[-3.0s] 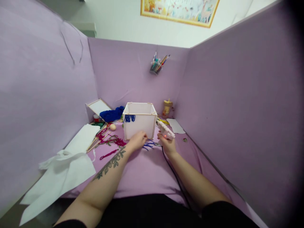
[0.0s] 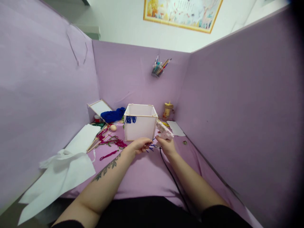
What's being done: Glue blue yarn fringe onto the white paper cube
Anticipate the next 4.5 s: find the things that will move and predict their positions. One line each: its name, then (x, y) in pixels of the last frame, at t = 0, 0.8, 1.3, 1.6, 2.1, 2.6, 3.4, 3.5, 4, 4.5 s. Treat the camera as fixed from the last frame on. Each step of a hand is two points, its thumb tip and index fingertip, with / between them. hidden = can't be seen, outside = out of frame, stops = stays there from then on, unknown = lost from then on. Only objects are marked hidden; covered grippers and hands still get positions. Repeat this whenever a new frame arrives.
white hot glue gun: (165, 130) (161, 133) (162, 132) (157, 136) (157, 136) (157, 136) (157, 137) (157, 137) (157, 136) (166, 131)
short blue yarn strand: (152, 142) (154, 141) (153, 138) (144, 131) (144, 131) (144, 132) (144, 131) (144, 131) (144, 131) (143, 129)
right hand: (157, 136)/(159, 133) (156, 138)/(157, 134) (156, 137)/(156, 131) (153, 141)/(152, 134) (152, 141)/(151, 133) (152, 141)/(150, 134) (153, 141)/(150, 133) (153, 141)/(150, 133) (153, 141)/(150, 133) (159, 135)/(161, 135)

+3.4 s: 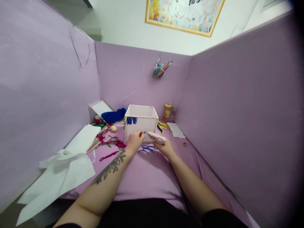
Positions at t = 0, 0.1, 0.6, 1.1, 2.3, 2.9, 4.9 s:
white hot glue gun: (157, 138) (157, 138) (157, 138) (167, 132) (165, 134) (164, 134) (166, 130)
short blue yarn strand: (144, 132) (144, 132) (145, 132) (143, 130) (137, 120) stops
left hand: (142, 134)/(144, 136) (142, 134)/(144, 136) (143, 134)/(145, 135) (143, 130)/(144, 133) (137, 121)/(138, 122) (137, 120)/(138, 121) (135, 123)/(135, 122)
right hand: (153, 143)/(150, 135) (153, 143)/(150, 134) (153, 143)/(150, 135) (160, 137)/(161, 136) (158, 138)/(159, 138) (157, 139)/(158, 138) (159, 133)/(160, 128)

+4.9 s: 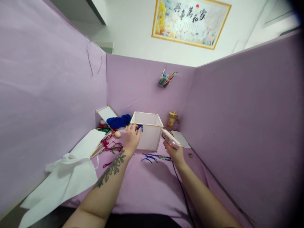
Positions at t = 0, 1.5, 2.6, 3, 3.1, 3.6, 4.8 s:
white hot glue gun: (171, 139) (152, 133) (150, 132) (169, 136) (174, 138) stops
left hand: (140, 130)/(140, 129) (138, 130)/(140, 128) (137, 130)/(139, 128) (140, 131)/(141, 132) (145, 134)/(145, 136) (143, 135)/(143, 133) (151, 151)/(150, 153)
right hand: (164, 142)/(165, 137) (149, 137)/(150, 138) (147, 136)/(149, 136) (164, 140)/(165, 140) (166, 140)/(167, 140) (168, 142)/(169, 141) (166, 143)/(168, 142)

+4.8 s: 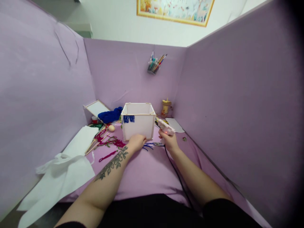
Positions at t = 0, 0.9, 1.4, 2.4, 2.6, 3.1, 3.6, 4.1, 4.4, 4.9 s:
white hot glue gun: (166, 127) (163, 129) (160, 130) (163, 127) (164, 127) (164, 127) (164, 127) (162, 129) (165, 127) (162, 129)
short blue yarn strand: (146, 143) (150, 138) (151, 133) (154, 138) (155, 138) (153, 140) (153, 141) (155, 136) stops
left hand: (146, 140)/(145, 142) (148, 136)/(150, 136) (148, 133)/(150, 132) (152, 137)/(152, 135) (156, 138)/(155, 140) (154, 137)/(152, 139) (154, 137)/(152, 138) (158, 136)/(157, 137) (150, 141)/(152, 141) (157, 136)/(155, 134)
right hand: (159, 131)/(161, 130) (155, 134)/(157, 130) (152, 136)/(154, 132) (155, 134)/(157, 130) (155, 134)/(158, 130) (155, 134)/(158, 130) (155, 134)/(158, 130) (155, 135)/(156, 130) (158, 133)/(160, 129) (155, 134)/(156, 130)

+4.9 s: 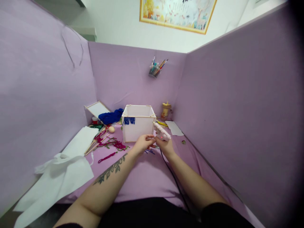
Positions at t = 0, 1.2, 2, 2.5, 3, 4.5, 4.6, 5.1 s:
white hot glue gun: (162, 131) (159, 134) (157, 135) (157, 134) (156, 135) (167, 130) stops
short blue yarn strand: (155, 137) (145, 129) (144, 130) (144, 129) (144, 129) (135, 120) stops
left hand: (157, 139)/(155, 137) (143, 131)/(144, 132) (142, 132)/(144, 134) (143, 132)/(144, 134) (142, 131)/(143, 133) (138, 121)/(136, 122) stops

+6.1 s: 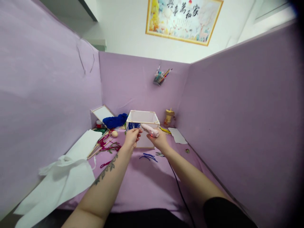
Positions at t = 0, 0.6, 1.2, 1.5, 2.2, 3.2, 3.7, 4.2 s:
white hot glue gun: (150, 130) (149, 130) (155, 131) (167, 135) (168, 137) stops
left hand: (142, 130)/(141, 131) (141, 130)/(141, 130) (139, 132)/(140, 132) (149, 143)/(148, 147) (144, 157)/(144, 158) (139, 154)/(140, 154) (144, 155)/(147, 153) (150, 155)/(151, 156)
right hand: (148, 135)/(149, 134) (147, 133)/(148, 133) (152, 135)/(153, 134) (162, 138)/(162, 135) (162, 141)/(163, 141) stops

